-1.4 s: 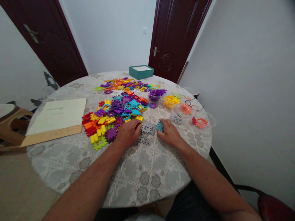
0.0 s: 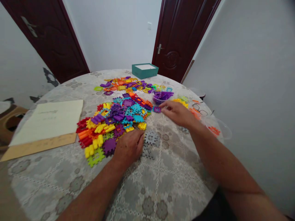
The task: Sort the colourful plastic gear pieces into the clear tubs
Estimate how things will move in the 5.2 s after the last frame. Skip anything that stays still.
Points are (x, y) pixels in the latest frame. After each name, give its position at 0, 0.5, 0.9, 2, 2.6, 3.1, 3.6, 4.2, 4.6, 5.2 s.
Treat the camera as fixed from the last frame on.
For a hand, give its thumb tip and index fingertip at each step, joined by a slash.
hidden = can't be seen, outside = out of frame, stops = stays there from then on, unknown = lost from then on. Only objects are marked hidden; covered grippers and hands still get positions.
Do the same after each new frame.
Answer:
grey square gear piece: (152, 138) (157, 134) (163, 127) (148, 137) (137, 130) (141, 134) (152, 136) (192, 118) hidden hidden
grey square gear piece: hidden hidden (160, 135) hidden (158, 135) (160, 137) (154, 135) (192, 119) hidden hidden
left hand: (143, 136)/(145, 135) (141, 133)/(143, 132) (144, 136)/(146, 134) (152, 138)/(151, 133) (143, 131)/(140, 122) (146, 137)/(143, 123) (155, 145)/(152, 128) (135, 125)/(135, 123) (130, 124)/(131, 122) (132, 125)/(133, 123)
right hand: (162, 110)/(159, 106) (160, 139)/(157, 128) (169, 128)/(166, 132) (153, 138)/(155, 139) (160, 137)/(158, 128) (162, 133)/(162, 132) (154, 142)/(153, 131) (193, 121)/(193, 115) (178, 126)/(174, 120) (149, 140)/(148, 139)

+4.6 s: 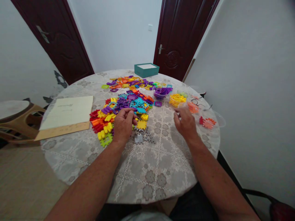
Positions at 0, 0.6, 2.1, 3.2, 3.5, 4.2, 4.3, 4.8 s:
yellow ridged piece: (145, 117) (145, 117) (147, 118) (178, 96) (177, 96) (174, 97) (174, 97) (178, 94)
yellow flat gear piece: (142, 125) (147, 124) (147, 119) (176, 98) (176, 98) (174, 98) (174, 98) (176, 98)
left hand: (134, 112)/(135, 111) (135, 113)/(136, 112) (145, 121)/(144, 117) (145, 120)/(145, 117) (145, 120)/(145, 119) (145, 121)/(146, 121) stops
right hand: (175, 115)/(172, 110) (150, 127)/(149, 127) (153, 119)/(150, 119) (179, 96)/(178, 94) (178, 91)/(178, 94) (174, 94)/(176, 96) (174, 95)/(176, 95) (180, 91)/(179, 91)

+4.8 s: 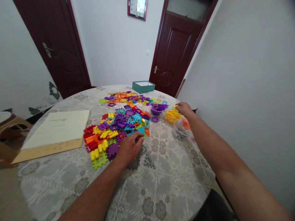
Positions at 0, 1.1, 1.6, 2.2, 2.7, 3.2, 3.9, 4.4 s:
small orange piece: (147, 132) (147, 132) (147, 132) (148, 133) (153, 140) (150, 138) (201, 122) (204, 137)
left hand: (144, 139)/(145, 139) (142, 137)/(143, 137) (142, 138)/(144, 138) (135, 133)/(138, 131) (138, 135)/(141, 133) (139, 134)/(141, 133) (141, 136)/(141, 134) (138, 134)/(137, 132)
right hand: (176, 109)/(175, 108) (171, 110)/(171, 109) (167, 112)/(169, 111) (147, 136)/(147, 132) (157, 136)/(156, 138) (151, 141)/(152, 139) (204, 126)/(200, 121) (215, 131)/(209, 127)

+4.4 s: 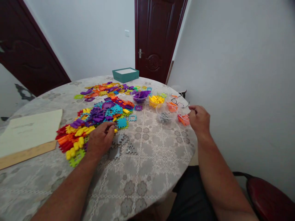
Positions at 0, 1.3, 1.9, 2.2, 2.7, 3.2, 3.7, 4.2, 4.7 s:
grey triangular gear piece: (130, 149) hidden hidden hidden hidden (145, 141) (145, 141) (131, 134) (113, 129)
grey solid square gear piece: (115, 152) (115, 152) (115, 154) (125, 148) (137, 133) (139, 132) stops
grey open gear piece: (123, 140) (123, 140) (120, 139) (128, 135) (136, 129) (143, 124) stops
purple square gear piece: (88, 148) (88, 148) (100, 152) (111, 151) (129, 136) (123, 143) (121, 144) (120, 145) (117, 146)
heap of colourful gear pieces: (94, 123) (94, 123) (99, 124) (100, 123) (103, 121) (102, 122) (99, 121) stops
left hand: (114, 127)/(115, 125) (82, 168)/(63, 150) (105, 162)/(96, 143) (118, 155)/(111, 138) (131, 139)/(130, 126) (120, 145)/(130, 137) (128, 143)/(130, 140) (131, 132)/(131, 130) (114, 128)/(114, 121)
right hand: (193, 111)/(188, 108) (121, 167)/(116, 148) (122, 162)/(119, 145) (129, 152)/(128, 139) (139, 137)/(139, 126) (150, 131)/(146, 124) (150, 143)/(148, 140) (135, 137)/(133, 130) (139, 136)/(141, 128)

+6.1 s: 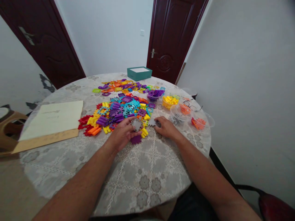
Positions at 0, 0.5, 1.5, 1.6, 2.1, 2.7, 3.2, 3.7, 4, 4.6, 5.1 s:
grey triangular gear piece: hidden hidden hidden hidden (145, 134) (151, 127) (181, 112) hidden hidden hidden hidden
grey solid square gear piece: (136, 125) (137, 126) (140, 130) (139, 130) (144, 133) (151, 126) (181, 112) hidden hidden hidden hidden
grey open gear piece: (153, 123) (155, 126) (150, 133) (151, 133) (146, 134) (152, 126) (181, 112) hidden hidden hidden hidden
yellow ridged piece: (144, 133) (144, 133) (144, 133) (144, 133) (144, 133) (144, 133) (144, 133) (144, 133) (142, 133) (163, 113) (174, 99)
left hand: (137, 127)/(137, 118) (137, 126)/(138, 117) (139, 134)/(141, 121) (140, 133)/(141, 121) (143, 135)/(146, 124) (148, 135)/(145, 116) (132, 120)/(130, 116) (132, 124)/(134, 121) (138, 134)/(140, 128) (140, 133)/(142, 130) (140, 133)/(143, 131)
right hand: (156, 128)/(154, 120) (162, 123)/(159, 124) (151, 127)/(147, 130) (153, 126)/(148, 128) (142, 141)/(141, 127) (152, 130)/(153, 123) (182, 114)/(183, 107) (160, 126)/(156, 123) (143, 138)/(140, 129) (165, 114)/(162, 110) (179, 98)/(176, 95)

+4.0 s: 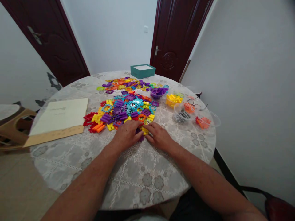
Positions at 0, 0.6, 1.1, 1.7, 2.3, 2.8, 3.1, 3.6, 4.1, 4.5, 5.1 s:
yellow ridged piece: (145, 131) (167, 111) (178, 97) (174, 97) hidden hidden hidden hidden hidden hidden hidden
yellow ridged piece: (151, 117) (151, 117) (151, 117) (151, 116) (163, 110) (181, 93) (178, 96) hidden hidden hidden hidden
purple square gear piece: (141, 138) (141, 138) (141, 138) (141, 138) (141, 138) (141, 138) (139, 128) (141, 125) (154, 123) (153, 124) (156, 123)
left hand: (141, 132)/(143, 126) (143, 130)/(145, 127) (143, 131)/(146, 128) (141, 132)/(145, 124) (140, 127)/(144, 123) (140, 127)/(143, 124) (139, 126)/(143, 122) (140, 125)/(142, 116) (139, 131)/(141, 124) (139, 132)/(140, 132) (139, 122)/(140, 120)
right hand: (146, 135)/(143, 127) (169, 112)/(166, 108) (183, 96)/(180, 93) (151, 118)/(151, 113) (165, 111)/(164, 108) (185, 92)/(183, 90) (185, 94)/(183, 91) (153, 123)/(150, 118) (157, 123)/(156, 120) (155, 124)/(153, 122) (157, 122)/(155, 122)

